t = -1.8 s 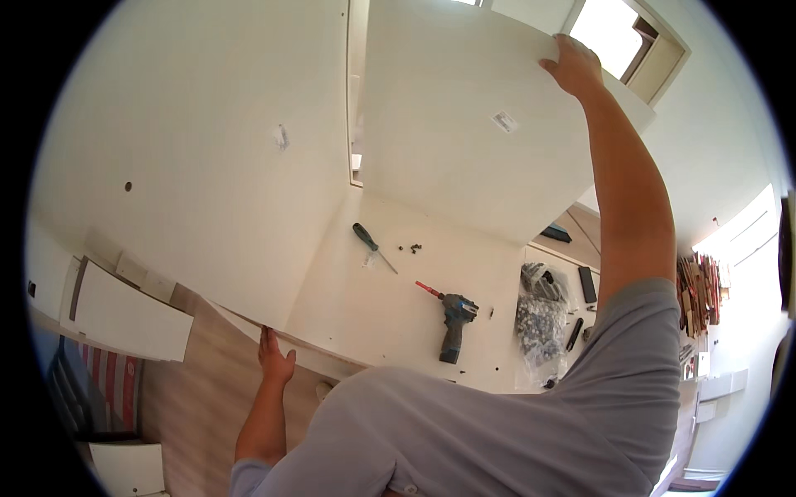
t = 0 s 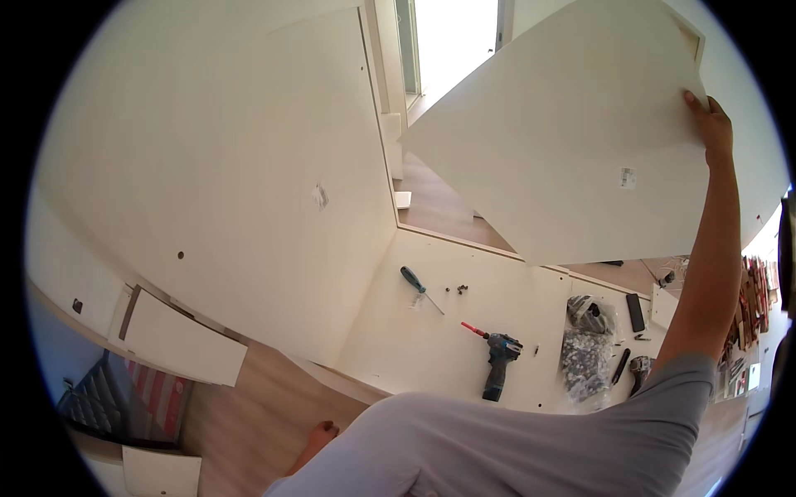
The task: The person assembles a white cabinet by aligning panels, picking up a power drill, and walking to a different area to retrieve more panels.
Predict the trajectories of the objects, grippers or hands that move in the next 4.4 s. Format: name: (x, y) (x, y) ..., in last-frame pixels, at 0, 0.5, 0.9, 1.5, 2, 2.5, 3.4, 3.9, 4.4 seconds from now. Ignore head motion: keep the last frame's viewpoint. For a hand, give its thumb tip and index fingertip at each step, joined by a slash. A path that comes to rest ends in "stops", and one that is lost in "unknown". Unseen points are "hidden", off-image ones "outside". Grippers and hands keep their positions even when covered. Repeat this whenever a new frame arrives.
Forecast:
thin white back panel: (578, 143) (606, 154) (610, 156) (597, 158) (580, 164) (541, 189) (510, 171) stops
left hand: (336, 428)/(330, 424) (366, 410)/(364, 401) (394, 336)/(403, 319) (428, 160)/(417, 124) (453, 102)/(442, 79) (449, 112)/(445, 94) (415, 250)/(414, 221) (279, 372)/(274, 370) (228, 311)/(220, 302)
right hand: (686, 90)/(697, 97) (715, 130)/(724, 131) (710, 115)/(722, 108) (701, 102)/(716, 94) (721, 179)/(724, 176) (664, 218)/(668, 214) (627, 194)/(631, 201) (622, 190)/(624, 197) (629, 195)/(623, 204)

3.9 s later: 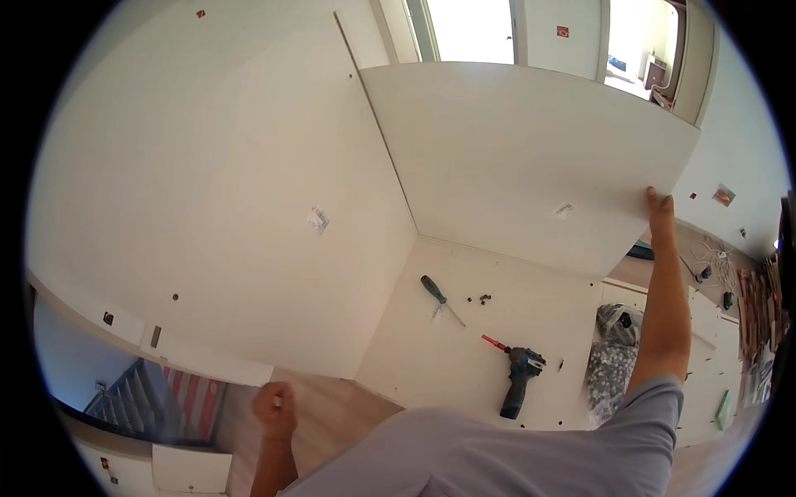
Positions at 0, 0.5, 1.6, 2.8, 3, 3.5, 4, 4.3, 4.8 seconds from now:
left hand: (289, 390)/(284, 388) (237, 336)/(232, 325) (255, 338)/(242, 323) (255, 347)/(245, 335) (262, 346)/(249, 334) (235, 347)/(222, 336) (303, 59)/(294, 18) (299, 40)/(265, 54) (295, 40)/(263, 60)
right hand: (650, 186)/(653, 192) (657, 191)/(652, 201) (652, 187)/(649, 196) (703, 207)/(687, 195) (678, 200)/(664, 192) (665, 190)/(649, 186) (661, 193)/(650, 193) stops

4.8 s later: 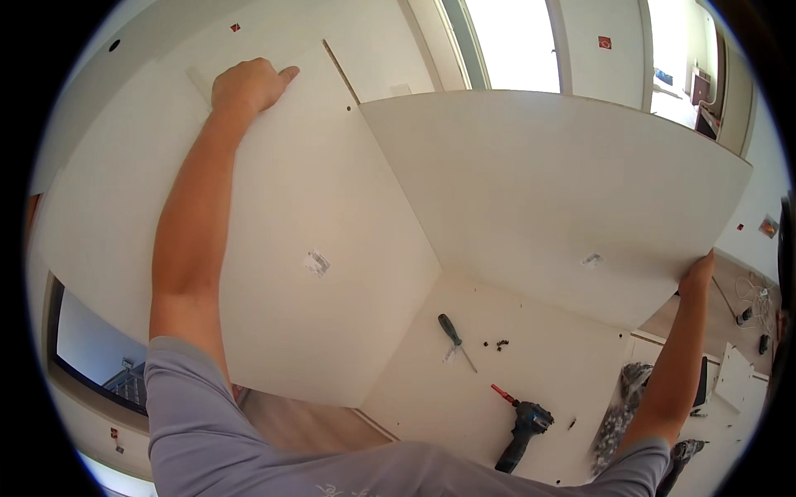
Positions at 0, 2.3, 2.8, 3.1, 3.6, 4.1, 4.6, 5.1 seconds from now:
blue and black power drill with red bit: (527, 426) (527, 426) (527, 426) (527, 426) (527, 428) outside outside (473, 461)
small dark connector screw: (571, 425) (571, 425) (571, 425) (571, 425) (571, 425) (569, 426) (536, 422) (405, 401)
right hand: (708, 242)/(697, 237) (715, 313)/(705, 301) (663, 320)/(656, 319) (591, 427)/(582, 431) (508, 443)/(528, 436) outside outside (469, 472)/(478, 439)

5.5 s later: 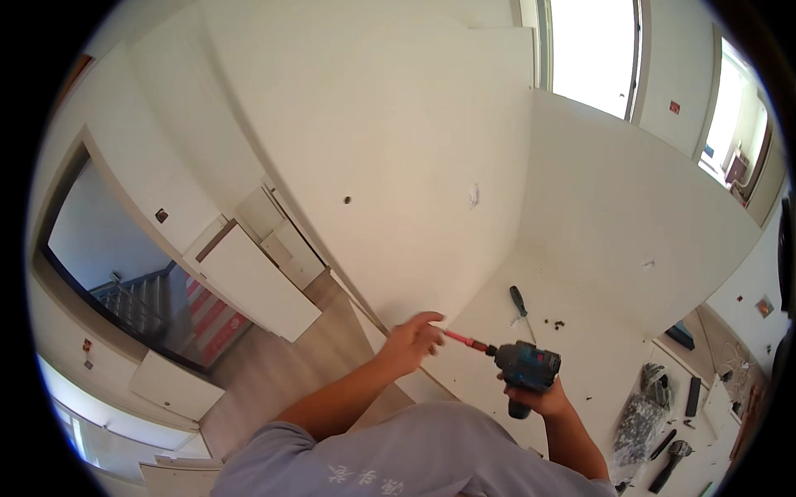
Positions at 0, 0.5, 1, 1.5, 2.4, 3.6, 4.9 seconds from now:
blue and black power drill with red bit: (526, 369) (483, 278) (494, 278) (469, 290) (565, 352) (548, 415) (548, 415)
small dark connector screw: (437, 328) (341, 201) (350, 202) (354, 204) (361, 209) stops
left hand: (433, 330)/(437, 326) (374, 271)/(369, 253) (378, 272)/(370, 261) (375, 272)/(367, 263) (371, 266)/(364, 262) (311, 251)/(306, 243) (313, 266)/(305, 251)
right hand: (510, 394)/(513, 353) (460, 308)/(468, 261) (475, 303)/(482, 274) (475, 299)/(468, 267) (539, 368)/(546, 349) (610, 475)/(613, 476) (630, 443)/(629, 446)

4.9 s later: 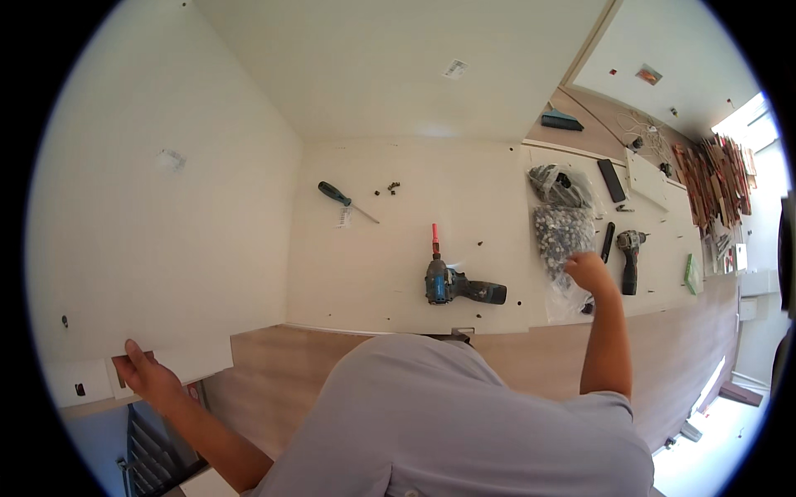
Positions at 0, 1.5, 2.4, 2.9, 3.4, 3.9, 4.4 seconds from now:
blue and black power drill with red bit: (450, 285) (448, 284) outside outside outside outside outside
left hand: (125, 342)/(118, 332) (136, 334)/(125, 323) (111, 302)/(102, 297) (113, 306)/(108, 305) (108, 302)/(103, 295) stops
right hand: (567, 266)/(568, 267) (469, 301)/(460, 267) outside outside outside outside outside

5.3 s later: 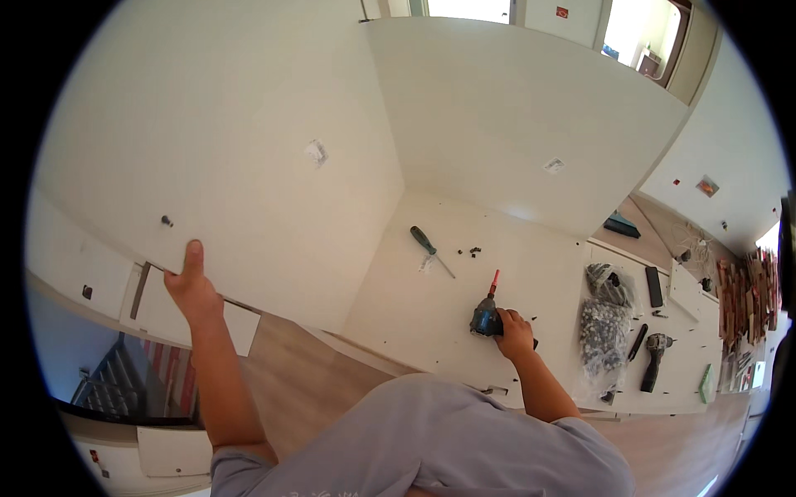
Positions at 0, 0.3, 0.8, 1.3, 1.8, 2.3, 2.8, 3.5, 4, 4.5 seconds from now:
left hand: (195, 241)/(182, 231) (264, 280)/(255, 279) (304, 467)/(303, 464) (313, 456)/(315, 455) (261, 450)/(266, 454) (213, 379)/(219, 383) (205, 357)/(209, 361) (207, 299)/(209, 304) (216, 224)/(218, 229) (242, 163)/(243, 168)
right hand: (498, 338)/(500, 311) (497, 334)/(500, 308) (405, 377)/(405, 357) (361, 381)/(360, 368) (294, 367)/(298, 361) (229, 344)/(234, 345) (213, 335)/(219, 336) (231, 287)/(235, 288) (242, 222)/(246, 228) (270, 165)/(273, 170)

